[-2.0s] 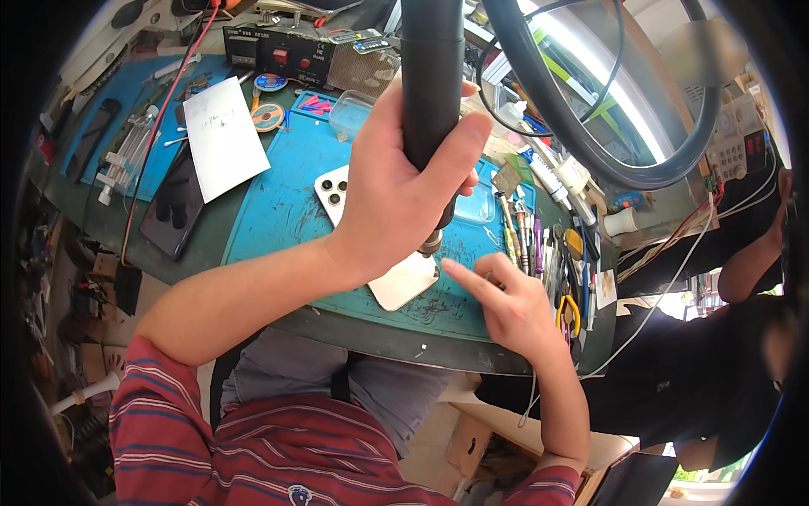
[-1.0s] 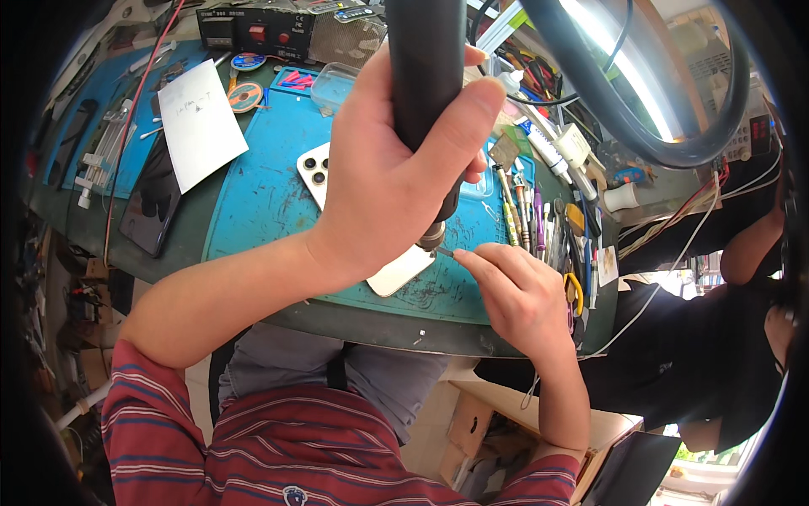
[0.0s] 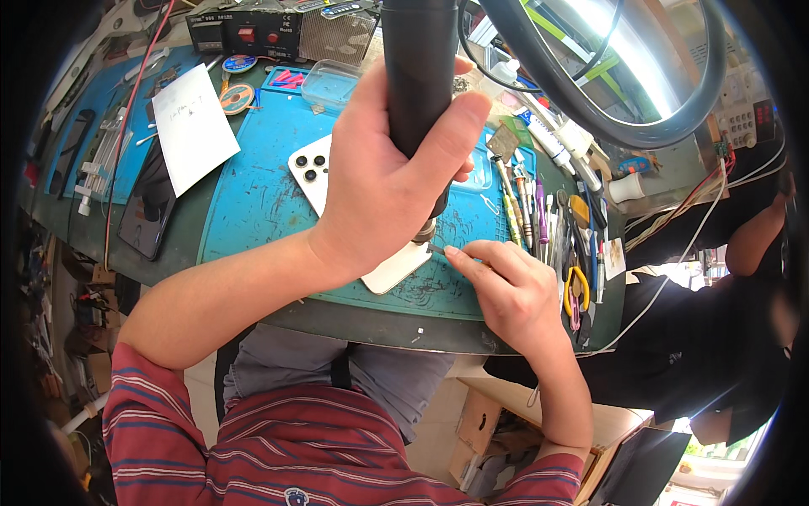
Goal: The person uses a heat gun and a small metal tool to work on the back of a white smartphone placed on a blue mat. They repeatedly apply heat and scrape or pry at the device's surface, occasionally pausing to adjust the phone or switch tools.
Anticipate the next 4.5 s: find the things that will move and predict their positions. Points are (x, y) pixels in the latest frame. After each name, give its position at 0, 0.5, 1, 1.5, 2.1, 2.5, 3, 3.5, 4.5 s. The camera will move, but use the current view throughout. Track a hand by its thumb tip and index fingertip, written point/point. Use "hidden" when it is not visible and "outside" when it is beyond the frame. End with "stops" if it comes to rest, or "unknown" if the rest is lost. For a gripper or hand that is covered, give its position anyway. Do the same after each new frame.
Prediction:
black heat gun: (421, 91) (418, 92) (415, 89) (417, 88) (407, 75) (385, 56) (386, 53) (388, 64) (387, 66)
yellow-handled metal blade tool: (473, 261) (472, 260) (472, 260) (471, 261) (470, 263) (498, 189) (518, 206) (480, 264) (468, 278)
left hand: (474, 101)/(459, 68) (473, 97)/(459, 67) (473, 94)/(456, 63) (473, 94)/(458, 61) (468, 77)/(454, 50) (447, 29)/(449, 14) outside outside (454, 65)/(425, 24)
right hand: (483, 275)/(457, 252) (480, 277)/(455, 250) (481, 279)/(454, 251) (478, 280)/(454, 251) (478, 280)/(451, 246) (513, 218)/(482, 174) (509, 217)/(505, 205) (489, 276)/(474, 255) (479, 300)/(465, 271)

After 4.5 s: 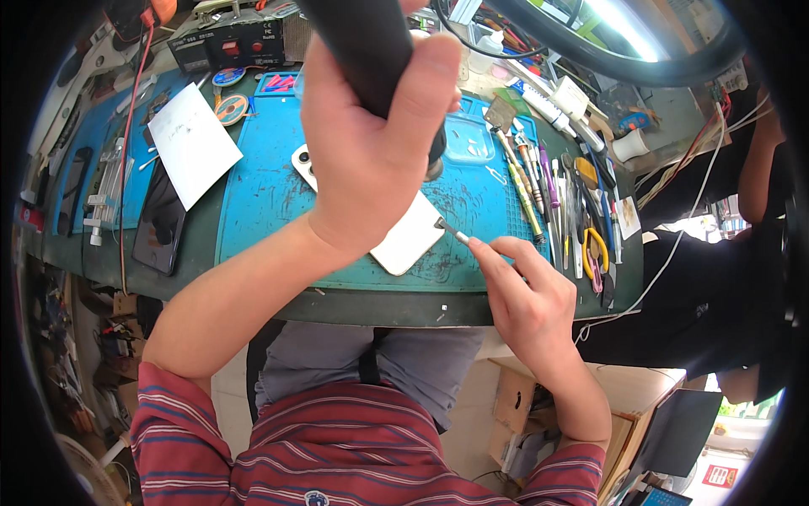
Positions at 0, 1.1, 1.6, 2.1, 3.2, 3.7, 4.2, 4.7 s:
black heat gun: (369, 51) (386, 64) (366, 49) hidden (107, 66) hidden (143, 53) (165, 53)
white smartphone: (377, 209) (377, 209) (377, 209) (361, 185) (374, 207) (370, 197) (377, 198) (377, 198)
yellow-handled metal blade tool: (484, 250) (477, 253) (507, 232) (374, 188) (432, 236) (389, 213) (363, 250) (361, 249)
left hand: (431, 38)/(398, 7) (435, 62)/(422, 26) (421, 24)/(403, 4) unknown
right hand: (498, 272)/(480, 244) (485, 272)/(472, 242) (513, 248)/(508, 220) (346, 223)/(397, 165) (396, 250)/(418, 212) (378, 222)/(395, 202) (388, 280)/(362, 245) (383, 281)/(360, 243)

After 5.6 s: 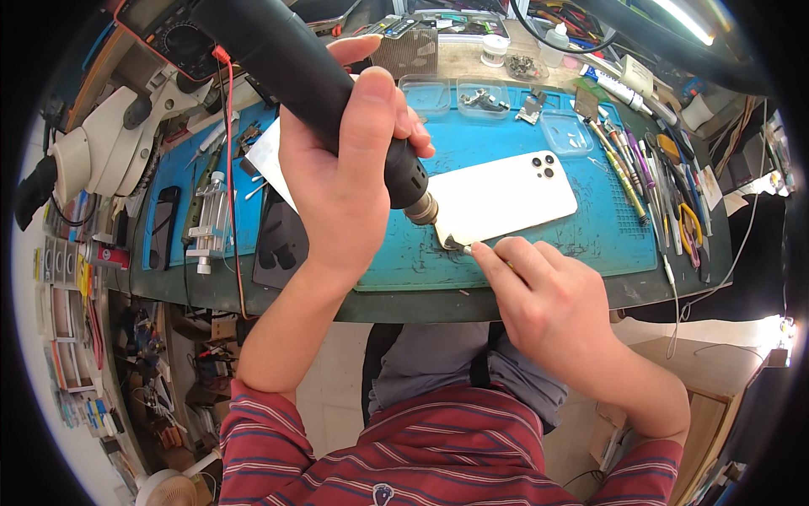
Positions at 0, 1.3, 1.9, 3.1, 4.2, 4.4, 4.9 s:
black heat gun: (310, 82) (310, 96) (305, 96) hidden (291, 93) (296, 92) (274, 100)

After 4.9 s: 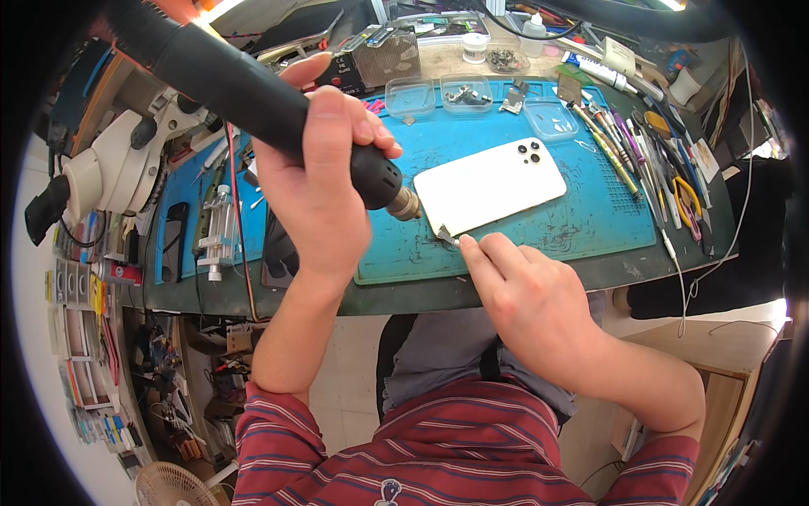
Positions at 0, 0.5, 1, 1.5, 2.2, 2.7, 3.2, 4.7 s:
black heat gun: (268, 111) (233, 119) (180, 152) (172, 144) (183, 144) (183, 135) (252, 101) hidden
yellow-handled metal blade tool: (479, 252) (481, 247) (462, 211) (600, 88) (614, 103) (612, 156) (491, 242) (480, 254)
left hand: (325, 92)/(322, 57) (285, 98)/(284, 59) (216, 120)/(224, 80) (198, 120)/(215, 78) (206, 115)/(218, 76) (185, 111)/(219, 61) (245, 65)/(283, 22) unknown
right hand: (498, 287)/(474, 243) (499, 275)/(478, 239) (472, 221)/(462, 196) (567, 89)/(575, 89) (564, 108)/(567, 99) (608, 173)/(589, 142) (524, 270)/(485, 235) (494, 283)/(477, 245)

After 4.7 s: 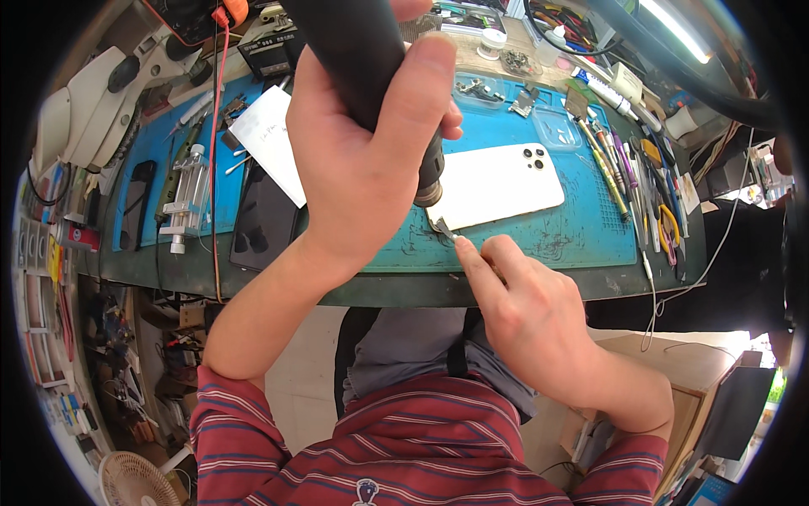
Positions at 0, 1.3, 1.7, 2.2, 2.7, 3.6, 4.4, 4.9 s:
black heat gun: hidden hidden (308, 58) (268, 64) (223, 63) (216, 77) (227, 76) (230, 80)
yellow-handled metal blade tool: (474, 253) (475, 245) (471, 241) (520, 200) (606, 137) (607, 126) (625, 127) (519, 194)
right hand: (485, 284)/(473, 243) (495, 270)/(464, 225) (478, 270)/(449, 214) (526, 214)/(504, 179) (583, 129)/(586, 125) (565, 122)/(583, 117) (570, 127)/(578, 123) (468, 218)/(465, 205)

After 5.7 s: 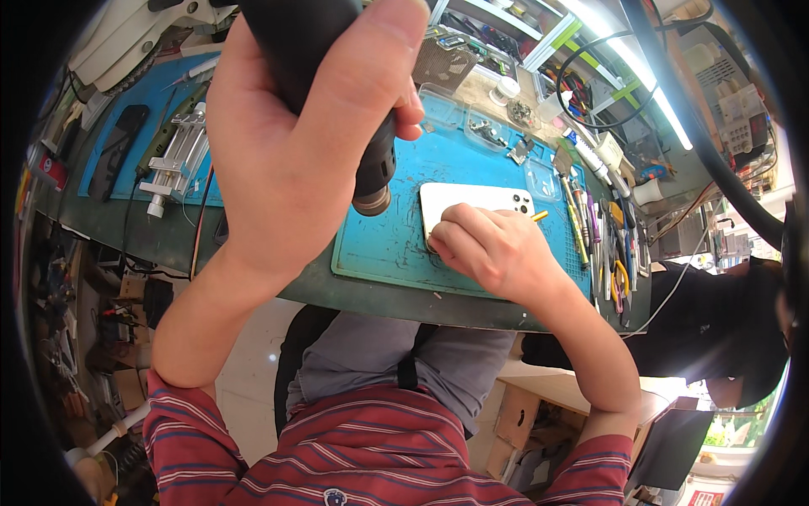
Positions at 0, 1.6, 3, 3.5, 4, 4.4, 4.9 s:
black heat gun: (313, 53) (381, 50) (441, 78) (444, 79) (433, 76) (424, 74) (329, 38)
yellow-handled metal blade tool: (512, 225) (469, 257) (468, 255) (466, 255) (466, 254) (465, 252) (450, 241)
left hand: outside (449, 15)/outside (510, 70)/(488, 38) (511, 88)/(502, 54) unknown
right hand: (448, 242)/(447, 236) (488, 274)/(475, 252) (482, 270)/(470, 248) (480, 268)/(468, 246) (479, 268)/(468, 245) (477, 265)/(466, 244) (461, 255)/(452, 231)

